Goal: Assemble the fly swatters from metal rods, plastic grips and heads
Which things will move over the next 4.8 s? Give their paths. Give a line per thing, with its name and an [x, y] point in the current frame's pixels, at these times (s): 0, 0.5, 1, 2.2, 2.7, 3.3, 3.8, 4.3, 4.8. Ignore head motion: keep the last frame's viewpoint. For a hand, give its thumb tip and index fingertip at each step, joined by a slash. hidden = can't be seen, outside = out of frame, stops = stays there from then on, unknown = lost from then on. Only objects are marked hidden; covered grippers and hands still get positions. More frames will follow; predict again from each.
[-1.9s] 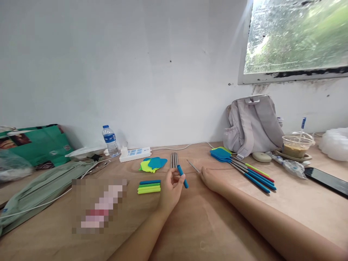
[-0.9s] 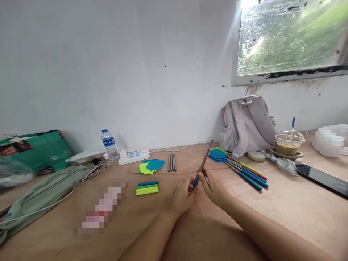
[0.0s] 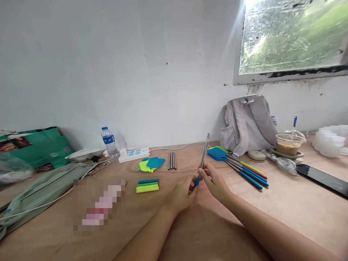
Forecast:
blue plastic grip: [197, 182] [194, 186] [201, 189] [206, 187] [225, 167] [223, 168] [223, 166] [223, 176] [222, 176]
metal rod: [204, 154] [199, 159] [202, 161] [198, 162] [195, 176] [194, 179] [195, 184] [196, 192] [195, 193]
blue swatter head: [156, 162] [156, 162] [156, 162] [164, 160] [172, 206] [170, 206] [167, 211] [169, 218] [169, 221]
left hand: [198, 187]/[200, 182] [178, 175]/[178, 177] [154, 170]/[155, 167] [153, 159]/[150, 158] [182, 184]/[181, 181] [183, 187]/[178, 184] [185, 195]/[181, 190] [188, 203]/[177, 191] [189, 204]/[177, 195]
right hand: [200, 170]/[198, 171] [197, 176]/[194, 178] [201, 175]/[199, 176] [201, 176]/[198, 165] [202, 176]/[198, 172] [200, 179]/[195, 174] [201, 183]/[198, 181] [199, 193]/[199, 190] [200, 193]/[202, 191]

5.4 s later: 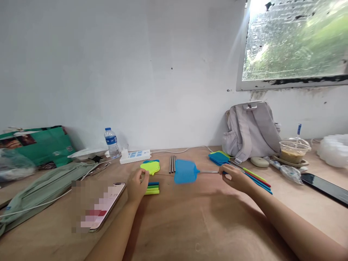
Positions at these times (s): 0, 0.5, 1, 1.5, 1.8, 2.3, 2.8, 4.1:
metal rod: [210, 173] [235, 165] hidden hidden hidden hidden hidden hidden
blue swatter head: [185, 172] [220, 155] stops
blue plastic grip: [153, 183] [153, 183] [153, 183] [151, 184] [152, 183] [155, 181] [157, 176] [191, 190]
metal rod: [177, 164] [177, 164] [177, 164] [177, 164] [178, 164] [184, 167] [209, 176] [215, 182]
left hand: [147, 172]/[147, 175] [145, 174]/[144, 179] [151, 181]/[155, 179] [151, 183]/[156, 183] [152, 184]/[157, 184] [150, 185]/[157, 184] [150, 182]/[157, 179] [191, 193]/[194, 187]
right hand: [225, 176]/[220, 176] [245, 171]/[238, 171] [198, 182]/[192, 179] [178, 176]/[176, 171] [179, 173]/[181, 170] [189, 172]/[190, 172] [203, 180]/[206, 179] [201, 187]/[205, 188]

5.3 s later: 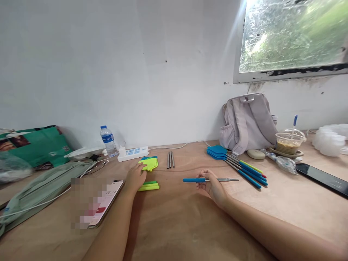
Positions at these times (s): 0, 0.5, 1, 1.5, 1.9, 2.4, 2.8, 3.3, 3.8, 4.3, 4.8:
blue plastic grip: [194, 181] [194, 183] [194, 183] [193, 183] [193, 183] [192, 176] [211, 181] hidden hidden hidden [237, 178]
metal rod: [223, 180] [221, 178] [220, 177] [219, 175] [219, 175] [220, 176] [214, 154] [195, 167] [194, 168] [200, 170] [201, 174]
blue swatter head: [150, 157] [150, 157] [150, 157] [148, 150] [147, 144] [145, 135] [166, 158] [170, 163] [171, 163] [175, 167] [175, 169]
left hand: [143, 171]/[147, 166] [145, 170]/[149, 173] [150, 156]/[140, 159] [157, 157]/[144, 156] unknown
right hand: [202, 173]/[203, 176] [202, 176]/[202, 177] [202, 175]/[203, 178] [202, 175]/[202, 179] [202, 174]/[202, 178] [201, 179]/[204, 177] [207, 167]/[207, 164] [204, 173]/[196, 166] [204, 173]/[196, 167] [208, 173]/[200, 169] [207, 176]/[198, 171]

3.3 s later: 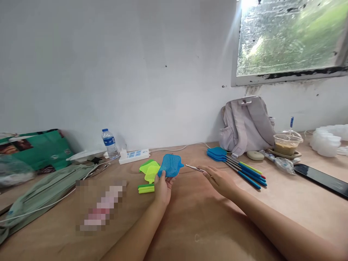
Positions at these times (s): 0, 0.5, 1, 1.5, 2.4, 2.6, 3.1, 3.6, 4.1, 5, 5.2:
metal rod: [196, 169] [195, 170] [201, 172] [202, 175] hidden hidden hidden hidden hidden hidden hidden
blue swatter head: [171, 165] [172, 165] [176, 169] [176, 171] [209, 155] [215, 152] stops
lime plastic grip: [146, 191] [146, 191] [146, 191] [146, 191] [146, 191] [146, 191] [146, 191] [146, 191] [155, 191] [192, 186] [190, 188]
metal rod: [174, 161] [174, 161] [174, 161] [174, 161] [174, 161] [174, 161] [174, 161] [176, 160] [189, 167] [211, 166] [206, 169]
left hand: [164, 171]/[163, 169] [167, 169]/[165, 169] [175, 173]/[172, 168] [176, 174]/[173, 170] [151, 176]/[152, 177] [151, 180]/[154, 179] [152, 188]/[158, 185] [153, 192]/[155, 191] [153, 193]/[154, 191] [190, 190]/[194, 187] [190, 192]/[195, 190]

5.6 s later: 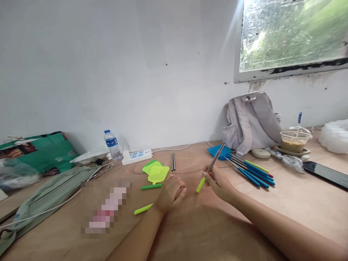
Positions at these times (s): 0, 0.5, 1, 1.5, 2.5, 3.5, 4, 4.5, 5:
lime plastic grip: [201, 184] [208, 178] [211, 180] [210, 184] [210, 183] hidden hidden hidden hidden
metal rod: [215, 159] [210, 156] [212, 161] [209, 164] [204, 163] [186, 175] [186, 177] [189, 178] [192, 172]
lime swatter head: [158, 174] [158, 174] [158, 174] [159, 173] [153, 163] [160, 169] [160, 169] [162, 169] [166, 165]
lime plastic grip: [144, 209] [155, 202] [158, 193] [148, 189] stops
left hand: [184, 188]/[185, 190] [153, 201]/[157, 190] [150, 198]/[159, 190] [159, 177]/[149, 175] [152, 168]/[149, 171] [169, 172]/[162, 166] [168, 171]/[161, 166] [173, 173]/[166, 167] [169, 171]/[165, 163]
right hand: [204, 174]/[204, 174] [205, 169]/[203, 173] [209, 170]/[208, 182] [208, 173]/[205, 181] [207, 172]/[203, 177] [196, 182]/[195, 184] [196, 183]/[195, 185] [198, 185]/[196, 184] [201, 176]/[200, 176]

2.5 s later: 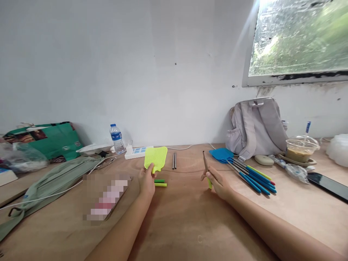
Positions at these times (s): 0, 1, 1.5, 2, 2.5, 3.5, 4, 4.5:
lime plastic grip: [210, 183] hidden hidden hidden hidden [236, 179] [222, 172] hidden
metal rod: [206, 162] [187, 173] [187, 175] [190, 176] [194, 170] [200, 181] [206, 169] [238, 159]
lime swatter head: [156, 158] [162, 165] [162, 165] [164, 165] [168, 161] [172, 183] [181, 166] [224, 152]
left hand: [155, 163]/[151, 166] [170, 169]/[164, 162] [169, 168]/[163, 162] [175, 170]/[168, 163] [171, 168]/[167, 160] [178, 179]/[173, 173] [151, 161]/[154, 160] [156, 171]/[157, 171]
right hand: [208, 172]/[203, 177] [196, 181]/[195, 183] [196, 182]/[195, 184] [198, 184]/[196, 183] [202, 175]/[201, 175] [206, 183]/[206, 184] [215, 176]/[207, 174] [244, 164]/[241, 162]

